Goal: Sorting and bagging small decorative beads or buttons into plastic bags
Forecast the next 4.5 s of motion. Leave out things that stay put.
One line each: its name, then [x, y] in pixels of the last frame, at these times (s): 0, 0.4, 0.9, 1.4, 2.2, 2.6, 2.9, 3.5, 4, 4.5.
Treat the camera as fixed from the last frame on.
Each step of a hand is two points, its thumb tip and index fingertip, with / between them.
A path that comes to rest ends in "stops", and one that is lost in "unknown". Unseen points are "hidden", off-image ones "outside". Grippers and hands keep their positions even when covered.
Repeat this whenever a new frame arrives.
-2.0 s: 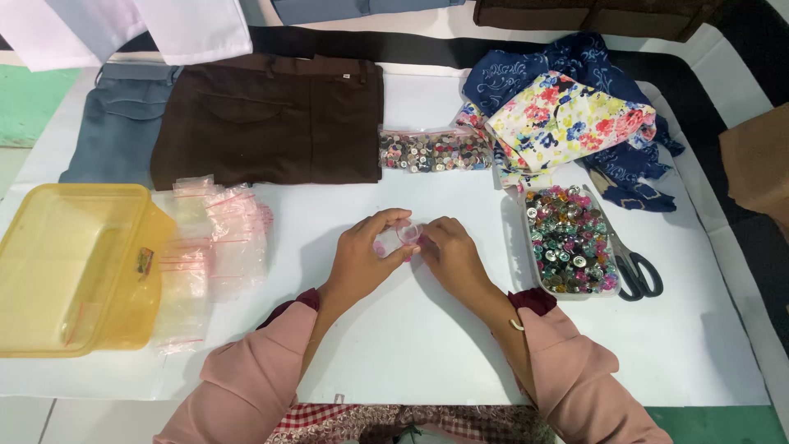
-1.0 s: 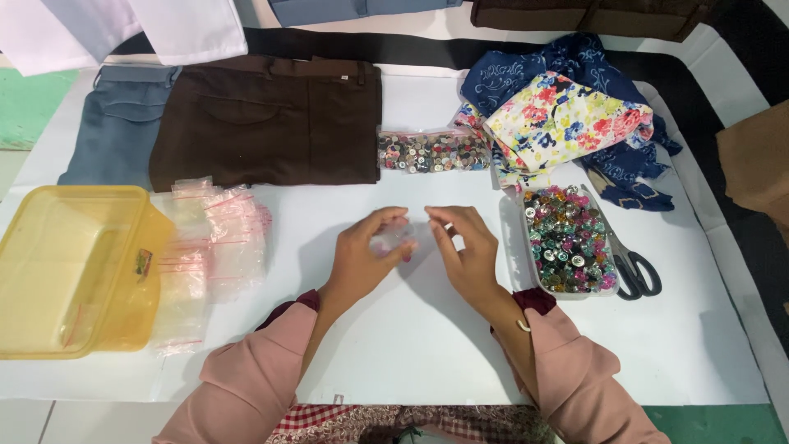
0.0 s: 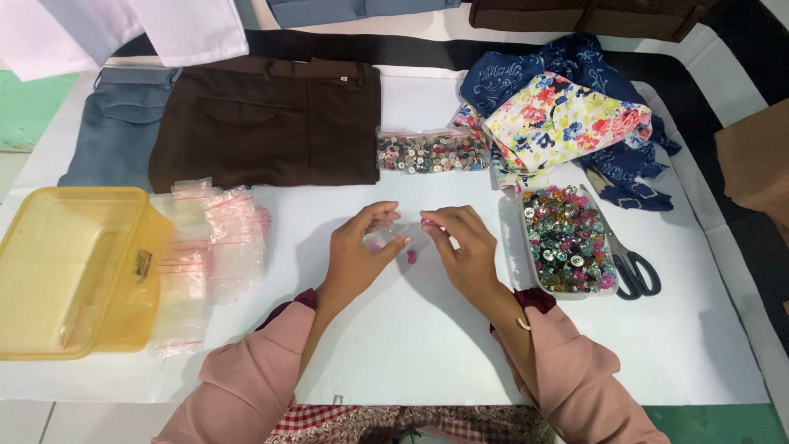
small clear zip bag: [385, 234] [395, 242] [380, 226] [380, 226] [396, 238] [402, 236] [404, 232] [213, 262] [33, 285] [127, 297]
pink button: [425, 223] [413, 234] hidden hidden hidden hidden hidden hidden hidden hidden
pink button: [412, 258] [412, 258] [412, 258] [417, 253] [407, 235] hidden hidden hidden hidden hidden
left hand: [407, 240]/[396, 207] [415, 253]/[410, 217] [403, 231]/[390, 199] [403, 229]/[389, 198] [415, 249]/[413, 214] [408, 240]/[412, 217] [393, 233]/[406, 216] [174, 268]/[180, 240] outside [89, 313]/[99, 303]
right hand: [428, 225]/[422, 214] [417, 236]/[412, 224] [416, 244]/[420, 228] [421, 253]/[415, 249] [418, 237]/[415, 229] [421, 236]/[417, 235] [402, 239]/[419, 201] [212, 286]/[213, 266] [72, 284]/[59, 271] [111, 300]/[119, 299]

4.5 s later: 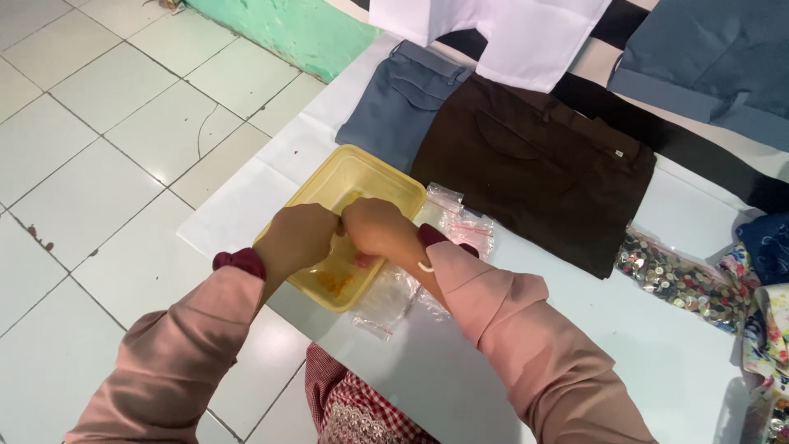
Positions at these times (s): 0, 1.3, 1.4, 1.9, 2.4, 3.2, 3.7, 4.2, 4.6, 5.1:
pink button: hidden hidden hidden hidden hidden hidden hidden outside outside [780, 411]
pink button: hidden hidden hidden hidden hidden hidden hidden hidden outside [767, 407]
left hand: [323, 245]/[329, 238] outside outside outside outside outside outside outside outside [775, 412]/[785, 412]
right hand: [352, 252]/[352, 250] outside outside outside outside outside outside outside outside outside

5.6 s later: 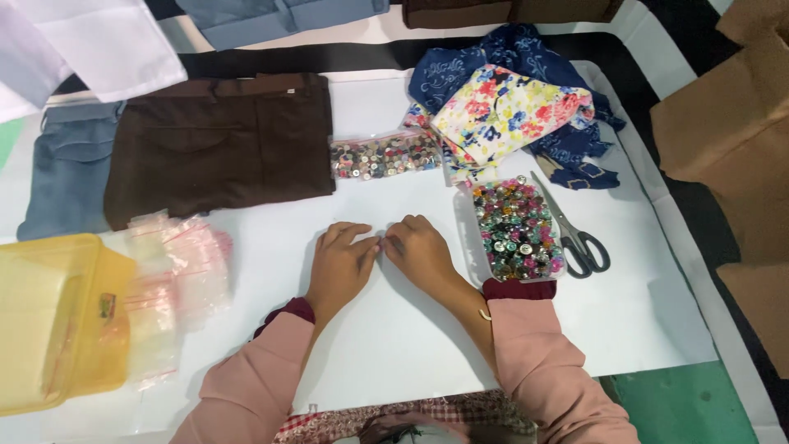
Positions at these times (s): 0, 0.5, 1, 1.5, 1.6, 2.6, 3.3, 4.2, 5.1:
pink button: [411, 227] [377, 245] hidden hidden hidden [377, 245] stops
pink button: [427, 225] [386, 243] [388, 241] hidden hidden [387, 248] stops
pink button: hidden hidden hidden hidden hidden hidden hidden [533, 197] [386, 247]
left hand: [375, 249]/[377, 243] [375, 250]/[377, 240] [375, 243]/[378, 237] [398, 235]/[405, 221] [414, 232]/[420, 221] [515, 207]/[513, 201] [517, 210]/[514, 204] [522, 201]/[519, 198] [369, 244]/[366, 244]
right hand: [388, 242]/[391, 238] [390, 248]/[387, 240] [392, 248]/[390, 240] [445, 226]/[443, 213] [481, 210]/[480, 199] [531, 208]/[534, 203] [532, 205]/[534, 197] [531, 201]/[535, 194] [389, 257]/[392, 251]

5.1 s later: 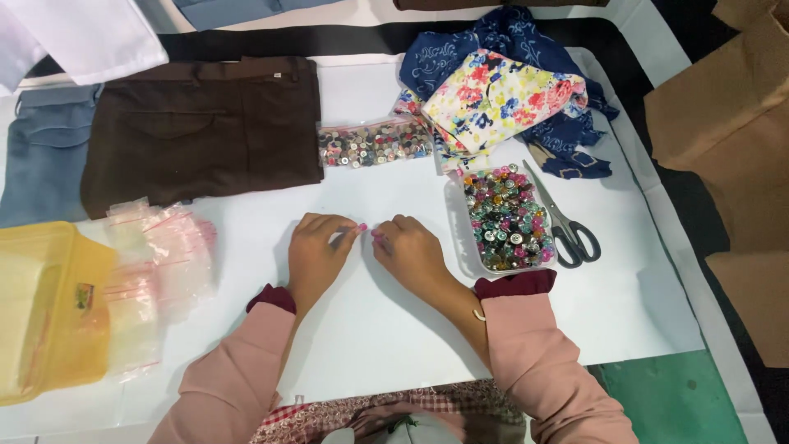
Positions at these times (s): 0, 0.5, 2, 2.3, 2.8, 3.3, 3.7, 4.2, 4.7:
left hand: [358, 230]/[355, 230] [363, 242]/[362, 231] [501, 228]/[503, 220] [499, 226]/[501, 221] [466, 225]/[464, 219] [346, 237]/[345, 235] [355, 241]/[356, 242] [357, 242]/[355, 238] [409, 233]/[412, 223]
right hand: [378, 243]/[381, 237] [378, 238]/[374, 222] [544, 259]/[541, 239] [543, 259]/[538, 242] [542, 249]/[540, 236] [400, 240]/[392, 227] [384, 235]/[374, 220] [389, 238]/[375, 221] [474, 203]/[465, 187]

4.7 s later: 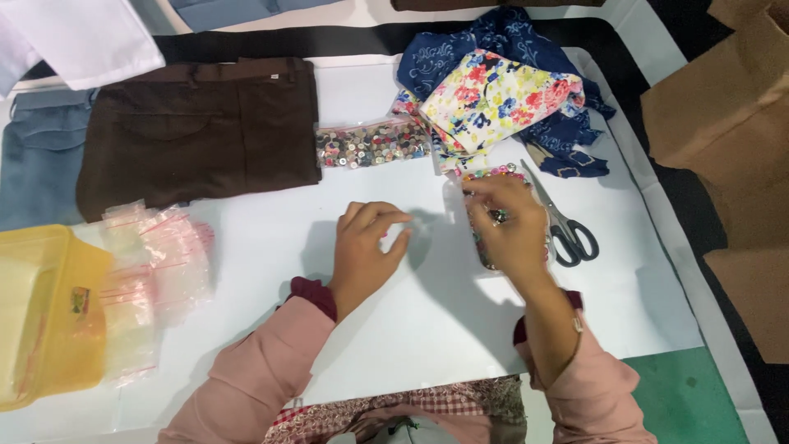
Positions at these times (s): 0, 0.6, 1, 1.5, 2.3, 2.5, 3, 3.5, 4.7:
pink button: hidden hidden hidden hidden [451, 181] [388, 218] [363, 247] stops
pink button: hidden hidden hidden hidden hidden hidden [386, 242] [380, 239] [359, 253]
left hand: [405, 232]/[409, 221] [499, 182]/[510, 174] [511, 180]/[511, 181] [511, 175]/[506, 180] [445, 199]/[449, 188] [384, 223]/[385, 215] [361, 254]/[359, 246] [357, 247]/[357, 240] [122, 354]/[108, 343]
right hand: [470, 201]/[462, 185] [533, 195]/[532, 177] [531, 193]/[529, 179] [528, 187]/[521, 178] [536, 180]/[537, 170] [508, 182]/[504, 176] [387, 245]/[382, 239] [385, 242]/[382, 235] [191, 324]/[187, 327]

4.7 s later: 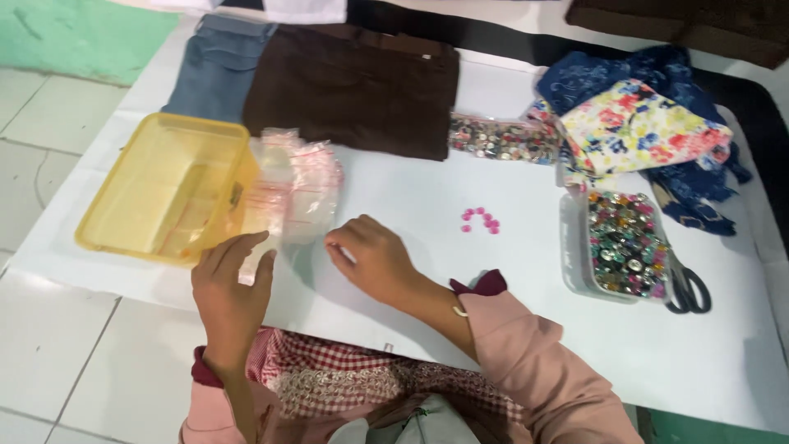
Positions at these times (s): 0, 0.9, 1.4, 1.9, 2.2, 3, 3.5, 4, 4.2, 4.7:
small clear zip bag: hidden [256, 263] [273, 252] [435, 226] [469, 210] [467, 196] [477, 210] [481, 214] [480, 216] [466, 200]
left hand: [268, 251]/[266, 236] [248, 275]/[250, 261] [281, 259]/[245, 240] [410, 252]/[412, 211] [452, 207]/[476, 153] [461, 194]/[452, 190] [474, 212]/[471, 207] [481, 230]/[493, 192] [481, 230]/[495, 196] [480, 215]/[481, 180]
right hand: [331, 244]/[330, 245] [276, 263]/[261, 261] [297, 252]/[291, 244] [466, 213]/[462, 209] [492, 201]/[488, 198] [494, 205]/[493, 183] [484, 207]/[478, 204] [479, 219]/[481, 207] [472, 225]/[476, 213] [494, 223]/[505, 208]

